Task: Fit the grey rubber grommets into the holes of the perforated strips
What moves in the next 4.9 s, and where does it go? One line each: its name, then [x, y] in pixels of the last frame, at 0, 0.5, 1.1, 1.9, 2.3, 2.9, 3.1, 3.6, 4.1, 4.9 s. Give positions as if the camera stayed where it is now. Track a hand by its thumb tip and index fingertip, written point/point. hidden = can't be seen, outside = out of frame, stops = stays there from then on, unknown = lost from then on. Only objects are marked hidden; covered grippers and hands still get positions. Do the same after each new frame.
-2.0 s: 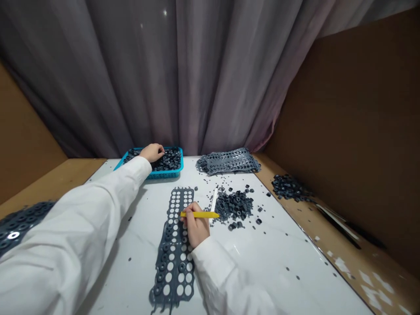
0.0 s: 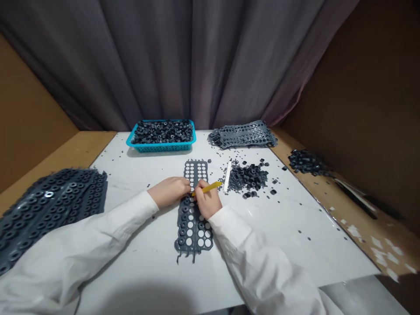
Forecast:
yellow craft knife: [207, 189] [210, 189] [211, 194] [208, 195] [217, 200] [251, 190] [319, 158] [336, 167] [222, 220] [210, 215]
grey perforated rubber strip, mostly empty holes: [194, 207] [194, 207] [194, 207] [194, 207] [194, 207] [193, 207] [194, 206] [194, 216] stops
left hand: [188, 193]/[187, 197] [185, 187]/[185, 187] [184, 202]/[186, 200] [177, 184]/[174, 186] [181, 190]/[180, 194] [185, 243]/[188, 232] [173, 250]/[186, 249] [181, 266]/[190, 274] [178, 231]/[178, 227] [184, 221]/[182, 229]
right hand: [198, 188]/[198, 194] [199, 189]/[198, 194] [199, 193]/[197, 198] [197, 195]/[197, 200] [204, 189]/[198, 186] [239, 176]/[252, 180] [301, 154]/[317, 156] [320, 155]/[299, 151] [203, 219]/[201, 222] [195, 219]/[198, 229]

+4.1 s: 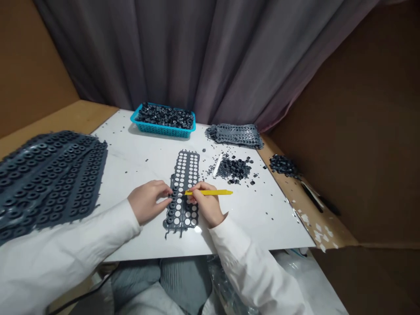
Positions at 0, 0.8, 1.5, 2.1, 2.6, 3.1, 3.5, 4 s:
yellow craft knife: [209, 192] [200, 188] [205, 196] [204, 196] [203, 197] [206, 197] [203, 197] [202, 197]
left hand: [171, 197]/[170, 195] [176, 191]/[173, 198] [171, 194]/[174, 195] [175, 194]/[178, 195] [171, 185]/[169, 186] [171, 194]/[175, 194] [175, 200]/[175, 201] [171, 194]/[172, 198]
right hand: [193, 190]/[191, 192] [187, 190]/[188, 197] [189, 194]/[187, 200] [189, 193]/[187, 199] [189, 193]/[189, 200] [190, 194]/[187, 199] [189, 195]/[188, 203] [188, 195]/[187, 204]

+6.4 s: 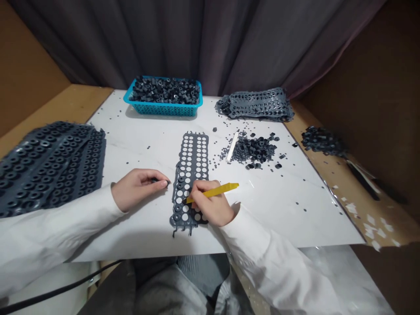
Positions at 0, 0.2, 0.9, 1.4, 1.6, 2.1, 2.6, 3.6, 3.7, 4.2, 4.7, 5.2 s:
yellow craft knife: [213, 192] [216, 191] [214, 198] [212, 202] [212, 201] [216, 198] [216, 198] [263, 151] [266, 152] [254, 189] [226, 236] [220, 236]
grey rubber grommet: hidden hidden hidden hidden hidden [168, 200] [158, 207] [177, 204] [177, 207] [154, 209] hidden hidden
left hand: [170, 185]/[168, 185] [175, 191]/[175, 190] [176, 211]/[183, 208] [180, 204]/[181, 211] [171, 189]/[171, 191] [169, 200]/[173, 202] [168, 197]/[174, 197] [172, 212]/[189, 189] [176, 214]/[189, 191] [159, 218]/[170, 211] [172, 220]/[180, 214] [180, 220]/[184, 218]
right hand: [193, 191]/[195, 203] [196, 190]/[194, 198] [195, 200]/[195, 210] [193, 200]/[199, 214] [193, 200]/[197, 214] [195, 200]/[194, 210] [195, 199]/[195, 210] [246, 147]/[263, 145] [252, 146]/[269, 143] [233, 173]/[218, 169] [192, 224]/[198, 226] [190, 226]/[195, 230]

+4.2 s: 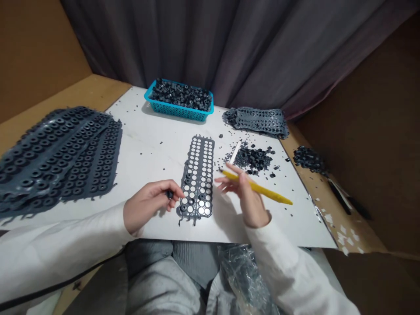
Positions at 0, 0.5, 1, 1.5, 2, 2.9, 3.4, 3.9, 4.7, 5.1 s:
yellow craft knife: [256, 187] [228, 226] [222, 225] [219, 220] [230, 228] [312, 168] [286, 158] [259, 150] [308, 108] [295, 115]
grey perforated rubber strip, mostly empty holes: [198, 178] [198, 178] [198, 178] [198, 178] [198, 178] [197, 179] [205, 165] [248, 121] [263, 115] [264, 113]
grey rubber grommet: [169, 194] hidden hidden hidden hidden hidden hidden hidden hidden [242, 109]
left hand: [173, 202]/[183, 198] [180, 208]/[187, 204] [186, 210]/[189, 210] [189, 209]/[187, 217] [183, 187]/[181, 190] [185, 216]/[195, 215] [203, 183]/[210, 189] [302, 69]/[294, 76] [236, 114]/[239, 115] [239, 113]/[244, 104]
right hand: [240, 172]/[226, 169] [198, 214]/[203, 215] [195, 215]/[200, 218] [193, 213]/[199, 216] [198, 210]/[202, 214] [297, 158]/[312, 163] [274, 148]/[289, 147] [239, 144]/[244, 137] [302, 103]/[313, 106] [267, 97]/[294, 92]

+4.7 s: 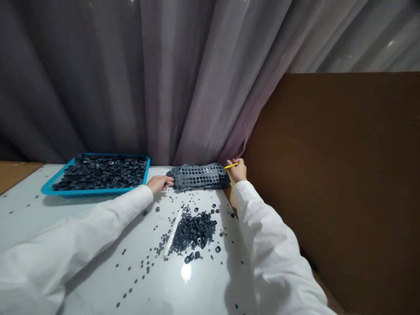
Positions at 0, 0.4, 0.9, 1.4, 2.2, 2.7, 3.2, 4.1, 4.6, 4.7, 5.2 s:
yellow craft knife: [232, 165] [166, 253] hidden outside outside [176, 311] [212, 299] [1, 312] outside outside outside
grey rubber grommet: hidden [132, 227] outside outside outside hidden hidden hidden hidden hidden hidden
left hand: [170, 184]/[173, 184] [126, 234]/[135, 219] outside/[28, 237] outside/[33, 254] outside/[18, 262] [68, 174]/[68, 172] unknown
right hand: [226, 162]/[235, 163] [136, 232]/[164, 221] outside [1, 267]/[34, 274] [16, 270]/outside [142, 233]/[145, 208] [179, 220]/[179, 210] outside/[3, 282] outside/[93, 314] outside outside

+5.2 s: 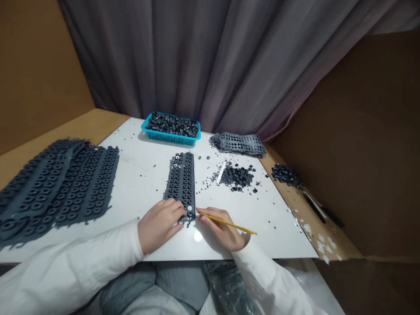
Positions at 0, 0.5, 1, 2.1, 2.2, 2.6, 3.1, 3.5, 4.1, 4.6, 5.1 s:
yellow craft knife: [226, 222] [222, 217] [220, 212] [221, 200] [221, 200] [219, 200] [223, 198] [221, 198] [223, 196] [220, 196] [224, 196]
grey rubber strip full of grommets: [180, 186] [184, 185] [191, 185] stops
left hand: [185, 224]/[187, 217] [191, 216]/[194, 214] [191, 214]/[188, 217] [190, 204]/[194, 203] [190, 206]/[193, 204] [192, 205]/[189, 208] [190, 189]/[193, 188] [194, 199]/[191, 201] [194, 190]/[195, 190] [194, 194]/[192, 197] [197, 169]/[196, 170]
right hand: [204, 216]/[196, 211] [199, 215]/[204, 217] [199, 215]/[204, 214] [200, 203]/[202, 203] [200, 202]/[202, 202] [200, 204]/[201, 205] [202, 198]/[204, 198] [200, 199]/[203, 200] [203, 194]/[205, 195] stops

